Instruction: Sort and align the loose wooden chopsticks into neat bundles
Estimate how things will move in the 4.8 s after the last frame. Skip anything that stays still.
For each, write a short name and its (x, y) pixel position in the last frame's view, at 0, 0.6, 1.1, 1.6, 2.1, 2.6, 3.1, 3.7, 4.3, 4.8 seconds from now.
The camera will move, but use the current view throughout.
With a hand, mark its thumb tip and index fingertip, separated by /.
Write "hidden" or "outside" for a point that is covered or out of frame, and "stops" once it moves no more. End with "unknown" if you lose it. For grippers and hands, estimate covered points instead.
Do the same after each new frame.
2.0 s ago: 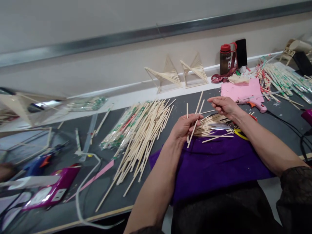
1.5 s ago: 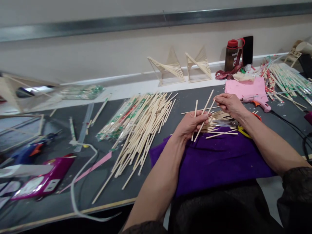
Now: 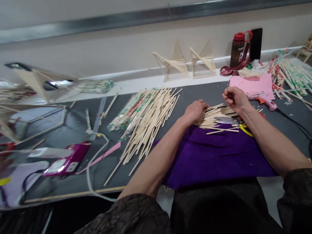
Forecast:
small bunch of wooden chopsticks: hidden hidden (160, 106) (152, 84) (202, 107) (208, 112) (207, 114) stops
left hand: (206, 109)/(209, 109) (165, 111)/(165, 110) (162, 110)/(161, 111) (158, 87)/(158, 87) (209, 105)/(208, 106) (212, 110)/(213, 114) (212, 112)/(211, 118) (211, 112)/(211, 117) (212, 110)/(212, 113) (210, 110)/(210, 114)
right hand: (226, 91)/(228, 94) (224, 96)/(226, 97) (223, 96)/(225, 98) (221, 98)/(222, 100) (219, 99)/(217, 99) (213, 100)/(216, 103) (215, 104)/(214, 108) (216, 103)/(215, 109) (227, 93)/(224, 94) (222, 99)/(220, 98)

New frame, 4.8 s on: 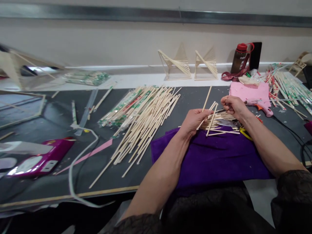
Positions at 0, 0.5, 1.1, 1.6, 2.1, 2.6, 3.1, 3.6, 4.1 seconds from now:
left hand: (214, 112)/(213, 116) (215, 115)/(212, 120) (213, 115)/(211, 120) (211, 113)/(213, 117) (212, 115)/(210, 121) (211, 112)/(209, 119) (215, 120)/(211, 123) (214, 118)/(211, 122) (212, 119)/(208, 125)
right hand: (225, 103)/(222, 102) (219, 109)/(218, 115) (218, 108)/(217, 113) (217, 104)/(218, 109) (219, 109)/(215, 112) (218, 108)/(213, 111) (218, 108)/(215, 111) (219, 107)/(216, 107) (217, 110)/(215, 113)

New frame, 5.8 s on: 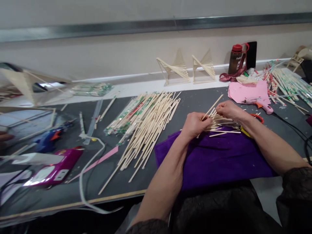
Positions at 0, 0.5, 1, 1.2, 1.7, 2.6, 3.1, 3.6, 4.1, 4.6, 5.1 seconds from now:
small bunch of wooden chopsticks: (211, 113) (210, 113) (209, 114) (209, 113) (209, 114) (207, 114) (200, 112) (198, 111) (197, 108) stops
left hand: (210, 119)/(208, 126) (208, 118)/(205, 126) (210, 121)/(208, 126) (209, 121)/(209, 125) (207, 122)/(208, 125) (205, 121)/(205, 122) (207, 116)/(205, 121) (206, 111)/(205, 111) (203, 108)/(203, 108) stops
right hand: (218, 111)/(219, 114) (216, 108)/(218, 113) (215, 112)/(221, 113) (214, 112)/(220, 113) (214, 114)/(216, 112) (213, 115)/(215, 113) (224, 96)/(227, 96) (220, 101)/(218, 103) (219, 108)/(217, 109) (216, 112)/(214, 114) (240, 68)/(237, 69)

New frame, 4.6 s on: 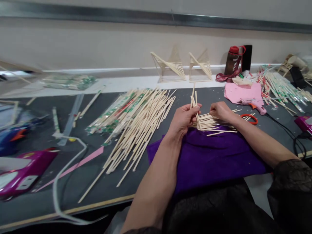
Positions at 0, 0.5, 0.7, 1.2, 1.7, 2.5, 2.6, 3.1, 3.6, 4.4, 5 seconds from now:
small bunch of wooden chopsticks: (195, 108) (196, 107) (196, 108) (188, 106) (184, 106) (187, 108) (187, 108) (193, 106) (193, 105) (192, 111) (194, 109)
left hand: (202, 107)/(202, 107) (203, 107)/(202, 108) (203, 107)/(202, 108) (193, 102)/(194, 103) (191, 99)/(192, 104) (197, 101)/(193, 112) (198, 102)/(194, 112) (203, 106)/(203, 111) (200, 105)/(201, 105) (203, 106)/(203, 109) (206, 110)/(206, 110)
right hand: (213, 112)/(211, 114) (238, 70)/(234, 70) (243, 66)/(240, 66) (226, 81)/(226, 85) (200, 112)/(200, 118) (205, 106)/(205, 114) (203, 113)/(205, 116) (209, 114)/(209, 120) (209, 113)/(210, 118) (210, 118)/(212, 123) (213, 110)/(211, 115)

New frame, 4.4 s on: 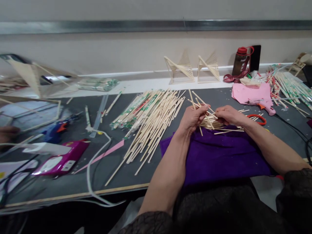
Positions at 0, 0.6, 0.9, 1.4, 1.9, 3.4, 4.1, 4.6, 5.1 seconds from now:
left hand: (210, 105)/(210, 108) (213, 109)/(213, 108) (209, 103)/(209, 105) (207, 103)/(208, 107) (207, 106)/(208, 108) (204, 101)/(204, 105) (205, 102)/(205, 106) (204, 102)/(205, 106) (209, 104)/(208, 109)
right hand: (216, 117)/(219, 121) (220, 109)/(217, 114) (219, 108)/(218, 113) (213, 113)/(212, 118) (214, 115)/(217, 118) (210, 113)/(212, 119) (209, 114)/(213, 121) (210, 114)/(211, 119) (213, 112)/(214, 115)

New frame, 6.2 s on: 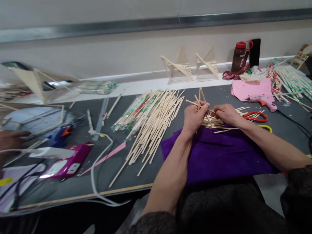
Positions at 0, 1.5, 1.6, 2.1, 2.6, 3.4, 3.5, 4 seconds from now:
small bunch of wooden chopsticks: (202, 106) (193, 105) (195, 106) (192, 102) (188, 102) (181, 105) (183, 105) (195, 89)
right hand: (217, 114)/(212, 117) (207, 120)/(208, 124) (209, 122)/(208, 125) (212, 119)/(209, 121) (207, 124)/(206, 127) (202, 127)/(204, 131) (209, 112)/(212, 117) (220, 95)/(223, 101)

